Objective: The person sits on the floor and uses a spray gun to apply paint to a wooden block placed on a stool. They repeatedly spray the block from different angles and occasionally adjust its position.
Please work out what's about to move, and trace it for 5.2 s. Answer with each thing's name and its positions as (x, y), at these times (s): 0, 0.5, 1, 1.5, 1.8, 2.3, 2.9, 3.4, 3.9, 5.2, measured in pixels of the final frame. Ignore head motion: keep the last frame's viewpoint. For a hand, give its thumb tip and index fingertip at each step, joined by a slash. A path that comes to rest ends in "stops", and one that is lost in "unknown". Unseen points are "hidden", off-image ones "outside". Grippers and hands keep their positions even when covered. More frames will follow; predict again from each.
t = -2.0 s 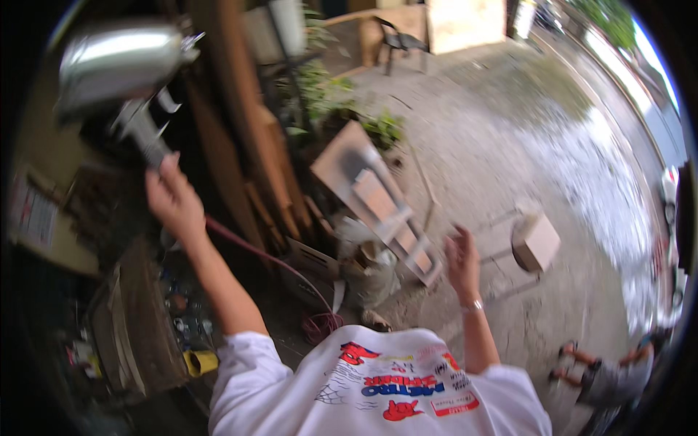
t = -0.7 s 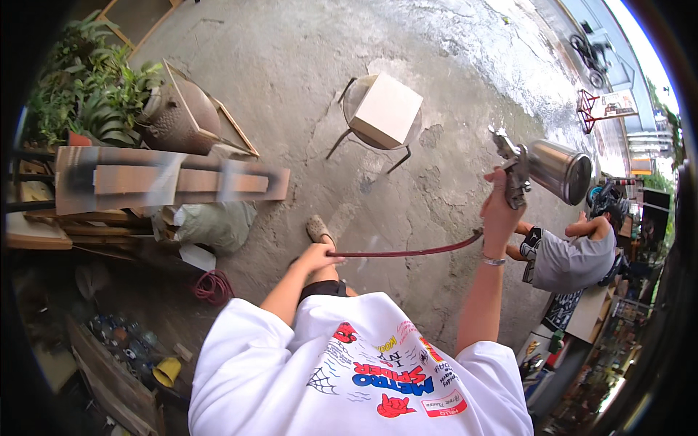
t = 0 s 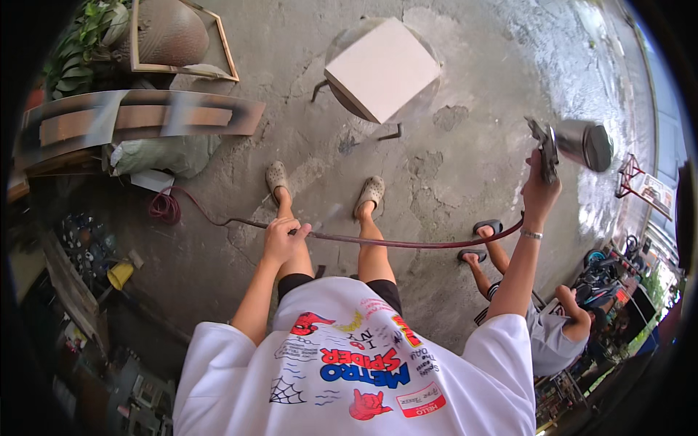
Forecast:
metal spray gun with paint cup: (563, 147) (454, 166) (500, 91) (482, 99) (439, 132) (469, 82) (489, 77) (427, 139) (470, 75) (433, 94)
red air hose: (349, 240) (358, 271) (373, 240) (368, 248) (355, 262) (362, 239) (357, 230) (327, 258) (349, 220) (333, 228)
left hand: (309, 226)/(295, 233) (302, 238)/(290, 255) (322, 234)/(310, 248) (310, 230)/(302, 248) (299, 234)/(293, 251) (312, 227)/(303, 243) (304, 220)/(297, 237) (277, 220)/(269, 236) (298, 206)/(288, 223) (283, 197)/(274, 216)
right hand: (535, 157)/(532, 162) (432, 197)/(438, 193) (478, 104)/(480, 117) (460, 118)/(463, 130) (420, 163)/(426, 161) (449, 104)/(457, 118) (468, 92)/(471, 108) (408, 174)/(415, 174) (449, 96)/(457, 111) (417, 126)/(424, 131)

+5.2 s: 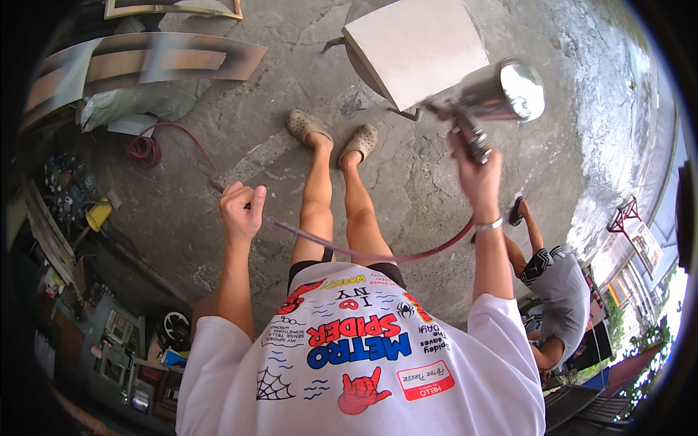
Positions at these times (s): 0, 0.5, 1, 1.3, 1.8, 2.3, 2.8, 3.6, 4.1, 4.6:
metal spray gun with paint cup: (482, 105) (581, 86) (492, 97) (440, 117) (550, 61) (517, 69) (425, 93) (560, 54) (450, 69) (517, 35)
red air hose: (316, 240) (340, 191) (313, 230) (305, 243) (331, 202) (319, 218) (299, 241) (321, 193) (294, 231) (308, 201)
left hand: (263, 185)/(251, 203) (280, 178)/(266, 195) (254, 179)/(244, 200) (249, 179)/(240, 199) (269, 177)/(257, 195) (253, 174)/(244, 195) (240, 177)/(235, 197) (256, 170)/(247, 191) (228, 173)/(229, 196) (241, 171)/(232, 192)
right hand: (449, 137)/(455, 144) (551, 78)/(543, 94) (459, 125)/(462, 127) (409, 161)/(418, 152) (518, 68)/(517, 90) (486, 90)/(486, 107) (395, 144)/(402, 135) (528, 55)/(524, 77) (417, 113)/(425, 111) (483, 54)/(487, 76)

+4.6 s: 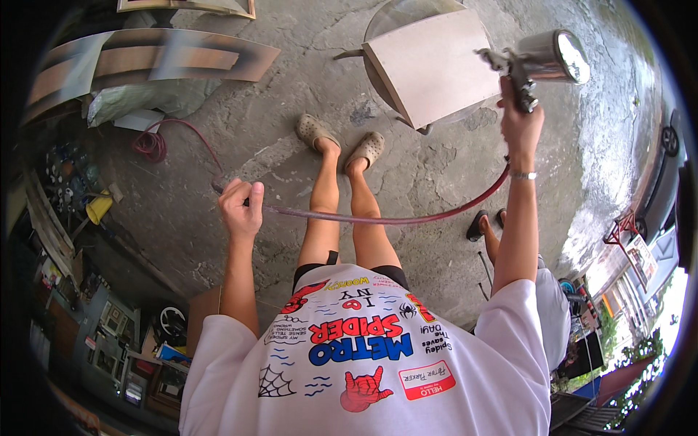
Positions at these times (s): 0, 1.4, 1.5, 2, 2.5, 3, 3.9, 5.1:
metal spray gun with paint cup: (534, 65) (508, 41) (530, 35) (546, 38) (423, 72) (577, 75) (517, 91) (516, 213)
red air hose: (327, 216) (313, 216) (320, 208) (320, 207) (296, 242) (334, 198) (329, 235) (327, 239)
left hand: (260, 181)/(249, 201) (240, 174)/(239, 194) (248, 174)/(242, 194) (246, 172)/(244, 192) (225, 176)/(229, 198) (258, 178)/(252, 196) (257, 186)/(254, 205) (302, 154)/(290, 160)
right hand: (501, 82)/(501, 102) (475, 62)/(480, 79) (496, 50)/(500, 72) (510, 49)/(509, 72) (396, 125)/(404, 114) (541, 66)/(535, 83) (482, 107)/(481, 121) (486, 219)/(485, 217)

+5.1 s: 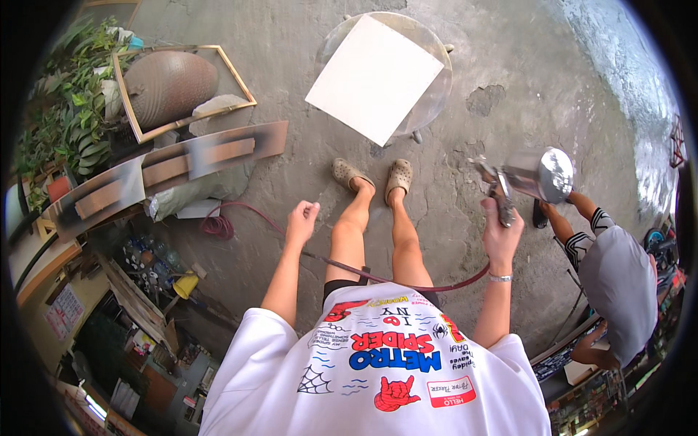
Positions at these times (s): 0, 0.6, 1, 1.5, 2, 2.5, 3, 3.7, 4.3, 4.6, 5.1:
metal spray gun with paint cup: (521, 181) (581, 210) (600, 185) (608, 114) (601, 122) (559, 214) (514, 251) (536, 249) (544, 195) (445, 202) (443, 188)
red air hose: (344, 266) (341, 220) (341, 185) (390, 158) (425, 169) (369, 201) (350, 226) (346, 277) (345, 278) (319, 295) (318, 292)
pale wooden block: (374, 80) (374, 80) (381, 69) (369, 81) (387, 91) (389, 112) stops
round-topped metal stool: (384, 78) (384, 78) (386, 67) (373, 72) (385, 81) (381, 100) (382, 108) stops
left hand: (318, 203)/(312, 210) (308, 63)/(304, 67) (324, 56)/(325, 63) (308, 88)/(315, 92) (323, 111)/(329, 114) (335, 138)/(342, 136) (438, 271)/(442, 271) (310, 232)/(304, 242) (305, 250)/(302, 261) (266, 253)/(266, 265) (266, 251)/(266, 263)
right hand: (488, 201)/(491, 199) (551, 206)/(547, 201) (572, 182)/(565, 177) (585, 112)/(575, 111) (575, 131)/(565, 123) (519, 219)/(516, 203) (464, 250)/(471, 230) (503, 252)/(501, 244) (513, 198)/(509, 201) (413, 225)/(420, 231) (412, 213)/(422, 223)

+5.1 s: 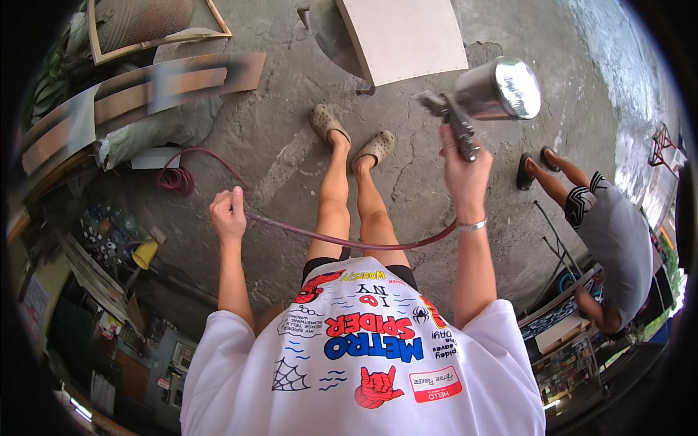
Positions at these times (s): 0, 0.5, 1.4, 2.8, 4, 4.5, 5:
metal spray gun with paint cup: (478, 104) (570, 113) (483, 85) (464, 64) (437, 56) (507, 40) (535, 46)
red air hose: (311, 234) (331, 198) (288, 217) (270, 193) (257, 193) (281, 169) (288, 160)
left hand: (237, 187)/(236, 204) (261, 178)/(256, 196) (223, 165)/(219, 185) (204, 141)/(201, 164) (188, 139)/(191, 163) (210, 135)/(206, 157) (213, 130)/(210, 152)
right hand: (442, 129)/(448, 144) (534, 104)/(524, 116) (438, 112)/(443, 127) (426, 91)/(431, 106) (398, 91)/(404, 99) (473, 54)/(472, 79) (500, 50)/(493, 69)

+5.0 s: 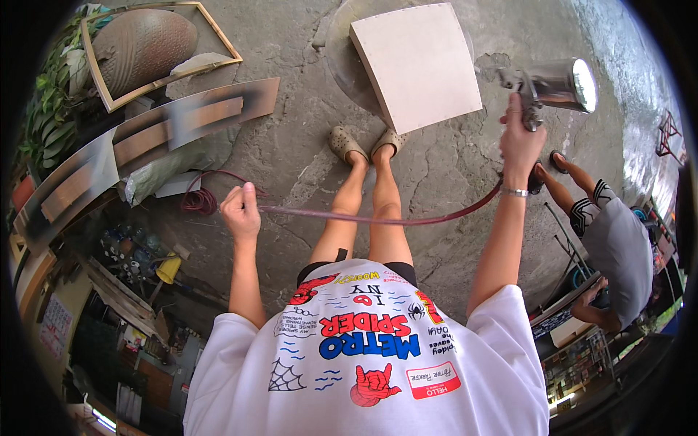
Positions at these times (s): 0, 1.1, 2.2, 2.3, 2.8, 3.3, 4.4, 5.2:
metal spray gun with paint cup: (545, 89) (551, 69) (490, 55) (515, 53) (507, 53) (423, 43) (439, 12) (493, 174)
red air hose: (327, 216) (324, 202) (308, 219) (314, 210) (310, 217) (297, 234) (298, 226) (330, 245)
left hand: (249, 182)/(248, 200) (253, 184)/(250, 202) (228, 190)/(231, 208) (237, 187)/(237, 206) (229, 190)/(235, 208) (213, 195)/(223, 212) (222, 197)/(228, 213) (272, 197)/(266, 207)
right hand: (512, 96)/(505, 112) (517, 69)/(513, 91) (453, 74)/(458, 95) (482, 65)/(484, 87) (478, 67)/(474, 89) (393, 86)/(401, 87) (410, 37)/(421, 57) (451, 191)/(452, 185)

